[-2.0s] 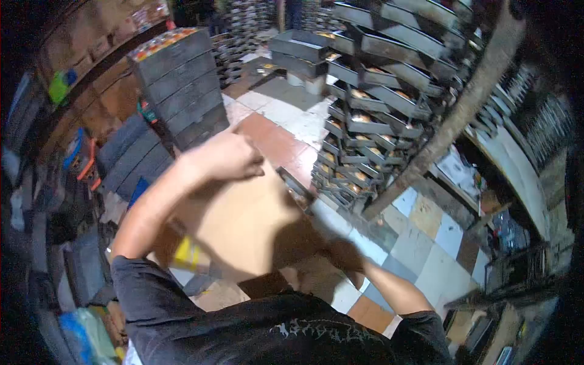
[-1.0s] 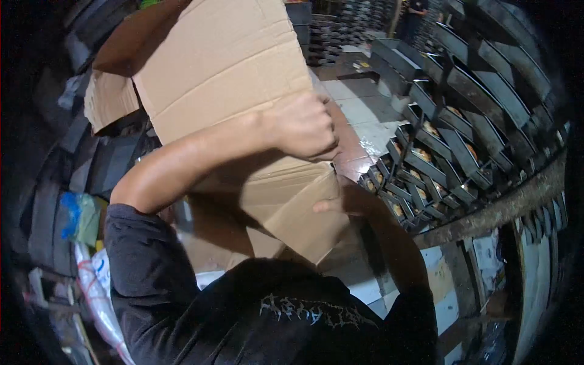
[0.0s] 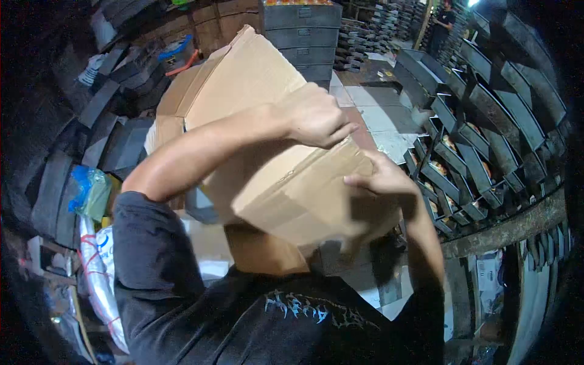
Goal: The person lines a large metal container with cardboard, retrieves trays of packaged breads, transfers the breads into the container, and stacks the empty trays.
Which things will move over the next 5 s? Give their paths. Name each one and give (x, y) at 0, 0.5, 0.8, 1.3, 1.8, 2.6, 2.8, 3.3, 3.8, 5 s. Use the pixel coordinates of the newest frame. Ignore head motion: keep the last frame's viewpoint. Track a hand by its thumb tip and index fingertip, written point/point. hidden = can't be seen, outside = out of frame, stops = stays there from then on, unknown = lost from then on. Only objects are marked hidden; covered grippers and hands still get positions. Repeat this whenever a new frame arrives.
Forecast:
large cardboard sheet: (239, 114) (111, 166) (199, 114) (278, 90) (342, 74) (395, 48) (403, 43) (418, 45) (421, 60) (418, 65)
torn cardboard panel: hidden (389, 252) (376, 307) hidden hidden hidden hidden hidden hidden hidden
left hand: (351, 124)/(326, 123) (135, 82)/(132, 91) (128, 99)/(135, 109) (211, 77)/(217, 75) (282, 65)/(290, 68) (364, 46)/(365, 48) (382, 45)/(382, 47) (412, 44)/(412, 47) (415, 58)/(414, 60) (422, 63)/(424, 59)
right hand: (345, 171)/(341, 164) (437, 274)/(436, 263) (409, 318)/(407, 323) (370, 267)/(372, 272) (380, 102)/(392, 104) (425, 51)/(426, 55) (428, 43)/(432, 46) (429, 54)/(430, 59) (427, 65)/(428, 67) (419, 72)/(420, 75)

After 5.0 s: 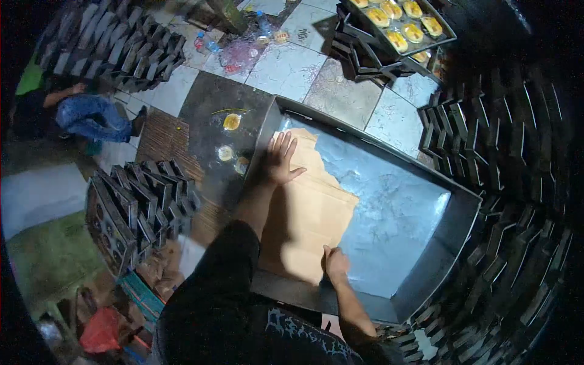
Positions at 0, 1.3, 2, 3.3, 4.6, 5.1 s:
large cardboard sheet: (303, 212) (302, 223) (297, 211) (295, 231) (310, 170) (309, 166)
left hand: (304, 167)/(296, 137) (296, 216)/(290, 192) (296, 232)/(285, 199) (293, 269)/(282, 252) (297, 189)/(284, 159) (298, 185)/(285, 157)
right hand: (327, 246)/(335, 252) (325, 258)/(332, 259) (356, 162)/(367, 149) (366, 222)/(368, 215) (326, 167)/(346, 140) (324, 163)/(348, 140)

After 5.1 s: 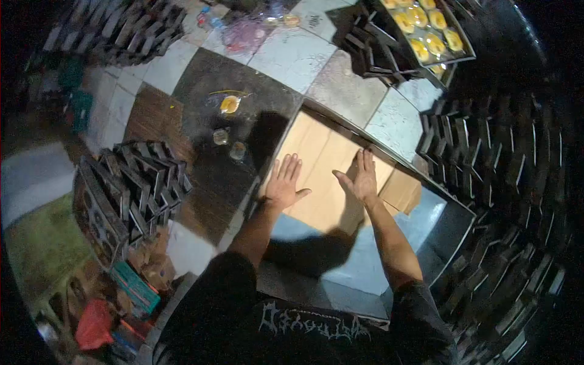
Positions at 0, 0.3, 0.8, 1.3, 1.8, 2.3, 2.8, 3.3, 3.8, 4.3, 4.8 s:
large cardboard sheet: (327, 173) (339, 184) (332, 187) (330, 193) stops
metal baking tray of breads: hidden hidden hidden hidden hidden hidden hidden (384, 345) (389, 303) (398, 286) (400, 306)
left hand: (311, 189)/(299, 158) (320, 182)/(304, 157) (257, 299)/(245, 283) (216, 304)/(216, 306) (234, 284)/(227, 288) (280, 313)/(277, 303) outside/(417, 362) outside outside (316, 346)/(316, 338) (309, 309)/(306, 299)
right hand: (340, 170)/(365, 149) (369, 214)/(379, 215) (347, 222)/(344, 225) (378, 268)/(374, 261) (310, 343)/(309, 334) unknown

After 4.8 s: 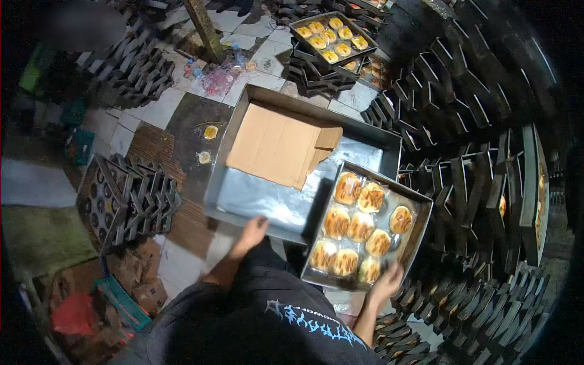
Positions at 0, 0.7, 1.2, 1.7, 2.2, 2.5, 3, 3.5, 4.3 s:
large cardboard sheet: (276, 146) (267, 130) (214, 207) (154, 283) (125, 270) (172, 289) (258, 339) outside (201, 321)
small cardboard flap: hidden (315, 126) (295, 248) (247, 352) outside outside outside hidden hidden
left hand: (269, 220)/(266, 216) (238, 127)/(241, 114) (266, 206)/(248, 199) (130, 301)/(126, 287) (51, 273)/(50, 246) (136, 306)/(140, 289) outside/(277, 363) outside (185, 345)/(179, 333)
right hand: (392, 260)/(391, 259) (322, 123)/(322, 126) (322, 251)/(325, 252) outside outside outside outside outside (187, 345)/(204, 342)

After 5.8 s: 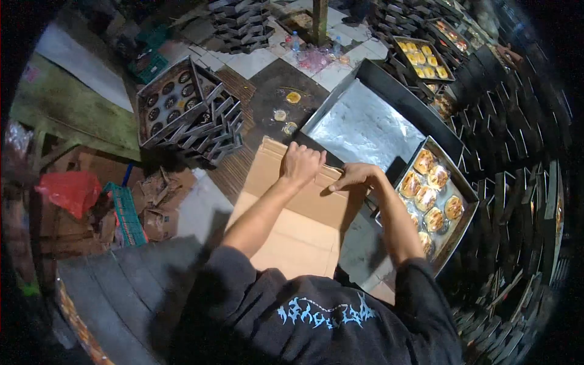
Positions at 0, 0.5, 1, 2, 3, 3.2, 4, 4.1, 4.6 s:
large cardboard sheet: (292, 214) (300, 235) (288, 241) (282, 224) (228, 156) (219, 143) (390, 107) (382, 104) (373, 111)
narrow cardboard strip: hidden hidden hidden (535, 241) (337, 133) (335, 131) (319, 145) stops
left hand: (325, 151)/(314, 158) (304, 188)/(295, 169) (302, 206)/(286, 196) (277, 210)/(265, 209) (225, 156)/(225, 167) (221, 139)/(222, 149) (394, 94)/(394, 86) (388, 98)/(387, 86) (359, 108)/(358, 92)
right hand: (334, 190)/(345, 184) (327, 193)/(328, 194) (308, 220)/(311, 222) (496, 291)/(500, 280) (348, 137)/(358, 144) (335, 130)/(353, 127) (401, 120)/(400, 124) (397, 120)/(394, 123) (389, 122)/(386, 127)

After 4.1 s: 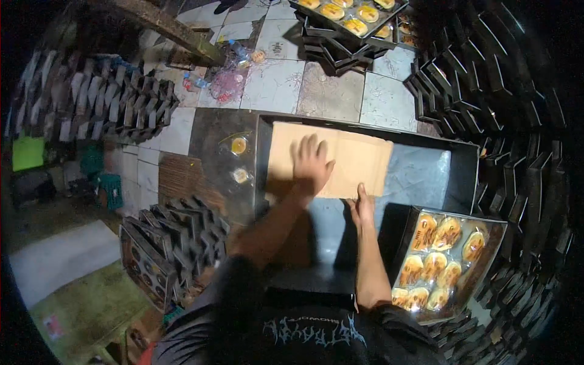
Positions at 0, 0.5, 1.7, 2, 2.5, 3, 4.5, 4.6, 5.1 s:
large cardboard sheet: (330, 162) (326, 157) (317, 155) stops
narrow cardboard strip: (290, 235) (290, 235) (289, 223) stops
stack of packaged breads: (399, 298) (399, 298) (399, 298) (394, 299) (405, 269) (430, 262) (457, 235) (461, 234) (358, 255)
left hand: (332, 162)/(321, 140) (304, 177)/(289, 157) (329, 254)/(326, 240) (398, 321)/(398, 318) (421, 272)/(413, 266) (452, 266)/(443, 262) (478, 254)/(457, 227) (478, 256)/(457, 224) (332, 276)/(324, 250)
right hand: (363, 182)/(363, 178) (355, 167)/(355, 170) (362, 328)/(357, 331) (414, 320)/(415, 316) (432, 286)/(429, 278) (461, 272)/(457, 264) (489, 256)/(478, 239) (489, 254)/(476, 235) (372, 273)/(360, 259)

